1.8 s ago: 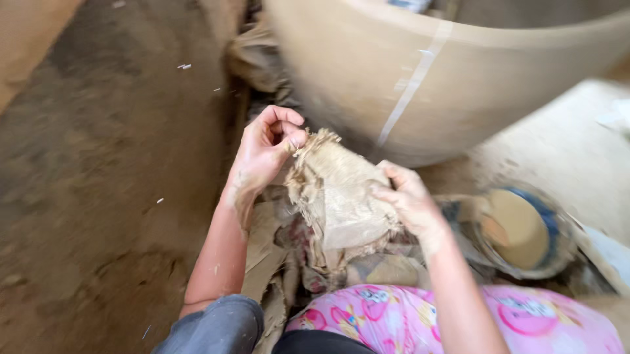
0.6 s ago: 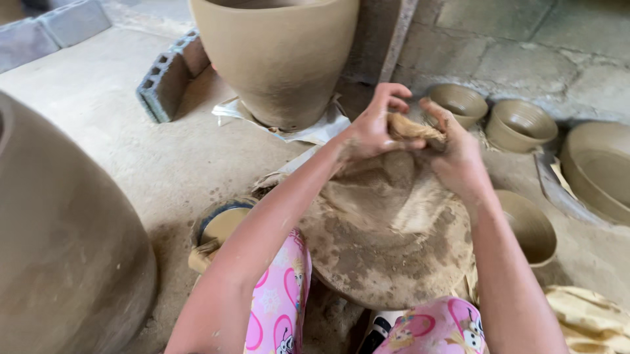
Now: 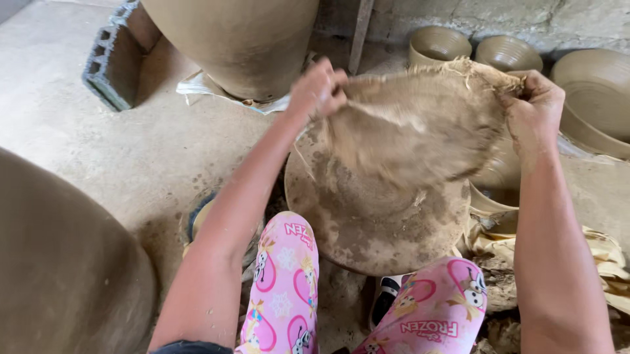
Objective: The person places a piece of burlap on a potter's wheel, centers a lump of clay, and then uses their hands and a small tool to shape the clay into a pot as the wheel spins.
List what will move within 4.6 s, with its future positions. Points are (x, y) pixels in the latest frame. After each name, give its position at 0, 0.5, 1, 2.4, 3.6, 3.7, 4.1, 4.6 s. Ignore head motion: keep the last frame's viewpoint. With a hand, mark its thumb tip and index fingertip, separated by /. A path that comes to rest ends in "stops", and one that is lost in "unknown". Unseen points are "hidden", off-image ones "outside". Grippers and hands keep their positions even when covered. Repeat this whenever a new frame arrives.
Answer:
frayed burlap cloth: (418, 123) (379, 164) (380, 161) (382, 160) (382, 142) (384, 159) (380, 164) (376, 168)
left hand: (340, 99)/(344, 87) (328, 193)/(341, 194) (349, 169)/(365, 128) (315, 187)/(312, 191) (318, 164)/(328, 160) (319, 187)/(334, 183) (340, 179)/(347, 162) (331, 165)/(356, 140)
right hand: (498, 89)/(501, 76) (442, 207)/(424, 203) (395, 159)/(406, 141) (433, 208)/(424, 201) (447, 176)/(429, 171) (445, 203)/(426, 195) (425, 188)/(421, 177) (397, 172)/(406, 152)

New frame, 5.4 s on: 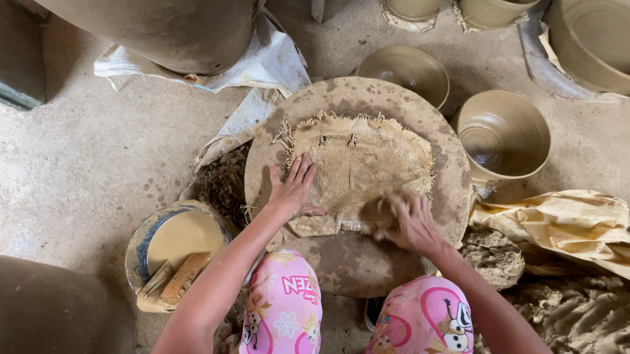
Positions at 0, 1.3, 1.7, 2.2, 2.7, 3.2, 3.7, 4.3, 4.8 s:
frayed burlap cloth: (359, 175) (355, 182) (356, 186) (341, 179) stops
large lump of clay: (489, 259) (489, 259) (489, 259) (489, 259) (507, 268) (479, 263) (484, 252) outside (381, 223)
left hand: (325, 217)/(313, 163) (316, 196)/(322, 146) (332, 200)/(322, 144) (542, 254)/(567, 202) (484, 219)/(490, 195) (458, 259)/(442, 255) (448, 245)/(470, 257) (587, 240)/(594, 248) (303, 251)/(294, 150)
right hand: (379, 233)/(386, 190) (371, 187)/(396, 147) (388, 184)/(408, 147) outside (502, 271)/(534, 252) (493, 246)/(507, 244) (487, 244)/(514, 243) outside (451, 270)/(511, 222)

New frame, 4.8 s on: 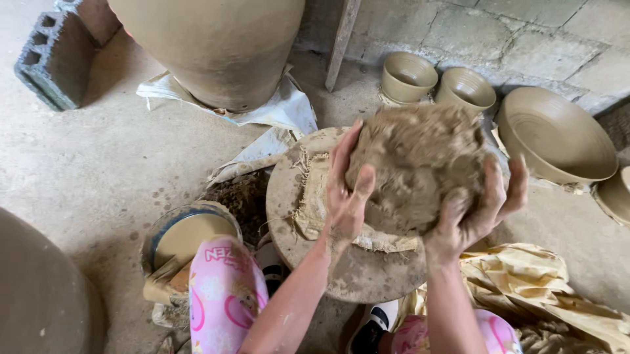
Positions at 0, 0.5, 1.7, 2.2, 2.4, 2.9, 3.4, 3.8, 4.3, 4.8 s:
round potter's wheel: (354, 214) (354, 214) (354, 214) (354, 214) (354, 214) (354, 214) (354, 214) (354, 214) (323, 193) (337, 197)
large lump of clay: (416, 169) (348, 154) (352, 181) (353, 181) (354, 182) (355, 183) (344, 187) (343, 184) (341, 181) (338, 188)
handful of clay: hidden hidden (595, 314) (583, 297) (575, 298) (545, 320) (538, 286) outside hidden hidden
left hand: (380, 170)/(361, 119) (331, 133)/(330, 121) (340, 183)/(341, 163) unknown
right hand: (465, 191)/(499, 159) (378, 148)/(382, 136) (560, 313)/(591, 302) (554, 281)/(570, 303) (549, 284)/(569, 298) (509, 310)/(527, 313) (537, 249)/(542, 242) (405, 110)/(417, 95) (398, 162)/(394, 159) (461, 185)/(458, 190)

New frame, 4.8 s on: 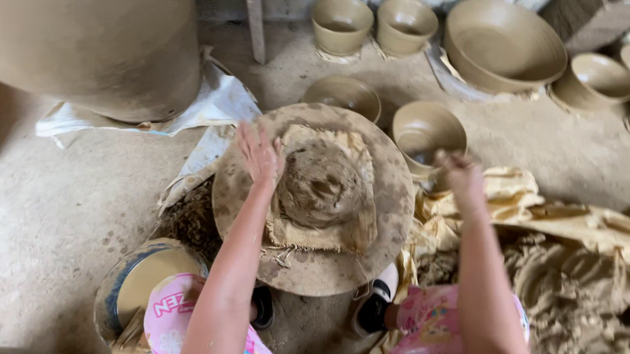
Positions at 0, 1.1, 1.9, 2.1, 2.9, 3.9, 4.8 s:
round potter's wheel: (313, 199) (313, 199) (313, 199) (313, 199) (313, 199) (318, 198) (326, 211)
large lump of clay: (319, 184) (319, 183) (340, 184) (324, 181) (318, 172) (328, 185) (340, 188)
handful of clay: hidden (479, 253) (451, 46) (348, 121) hidden hidden hidden
left hand: (280, 139)/(265, 124) (307, 158)/(295, 151) (289, 156)/(288, 153) (275, 155)/(277, 150) (329, 206)/(287, 164) (327, 110)/(288, 82) (359, 146)/(354, 117)
right hand: (439, 157)/(437, 162) (459, 258)/(471, 252) (435, 118)/(451, 72) (311, 176)/(315, 144) (350, 165)/(354, 166) (411, 138)/(418, 131) (436, 245)/(425, 240)

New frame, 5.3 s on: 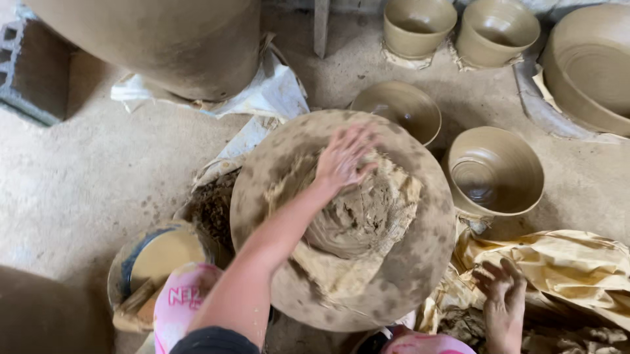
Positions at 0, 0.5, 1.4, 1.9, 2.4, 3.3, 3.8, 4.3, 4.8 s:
large lump of clay: (348, 210) (340, 198) (347, 203) (346, 207) (347, 208) (347, 208) (341, 200) (343, 203) (349, 207)
left hand: (386, 163)/(385, 126) (393, 154)/(398, 122) (386, 163)/(392, 134) (396, 167)/(412, 137) (425, 187)/(443, 149) (401, 187)/(405, 143) (403, 186)/(411, 143) (416, 169)/(409, 125) (417, 157)/(414, 118)
right hand: (503, 284)/(504, 267) (502, 272)/(517, 259) (374, 289)/(358, 280) (440, 260)/(437, 249) (508, 270)/(517, 253) (438, 231)/(443, 227) (456, 287)/(459, 275) (475, 229)/(486, 224) (465, 212)/(466, 214)

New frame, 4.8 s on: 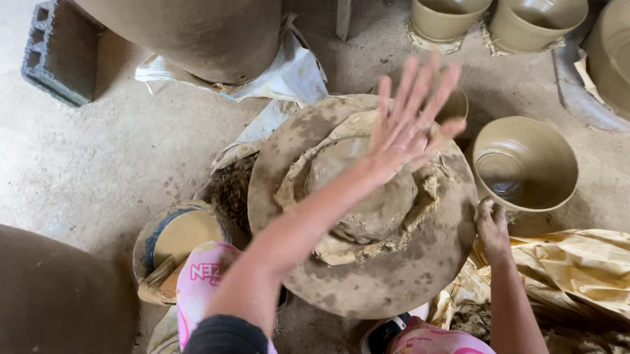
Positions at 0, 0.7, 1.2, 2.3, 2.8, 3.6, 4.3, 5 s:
round potter's wheel: (362, 206) (361, 197) (360, 193) (360, 200) (357, 204) (358, 203) (356, 201) (361, 206)
left hand: (433, 138)/(432, 95) (400, 167)/(390, 131) (405, 162)/(398, 124) (415, 149)/(402, 108) (406, 164)/(391, 125) (418, 169)/(411, 133) (398, 174)/(395, 141) (356, 164)/(324, 138)
right hand: (485, 198)/(486, 201) (495, 191)/(493, 193) (474, 211)/(466, 211) (514, 273)/(499, 256) (501, 209)/(497, 205) (491, 279)/(486, 263) (506, 274)/(507, 259) (469, 234)/(455, 232)

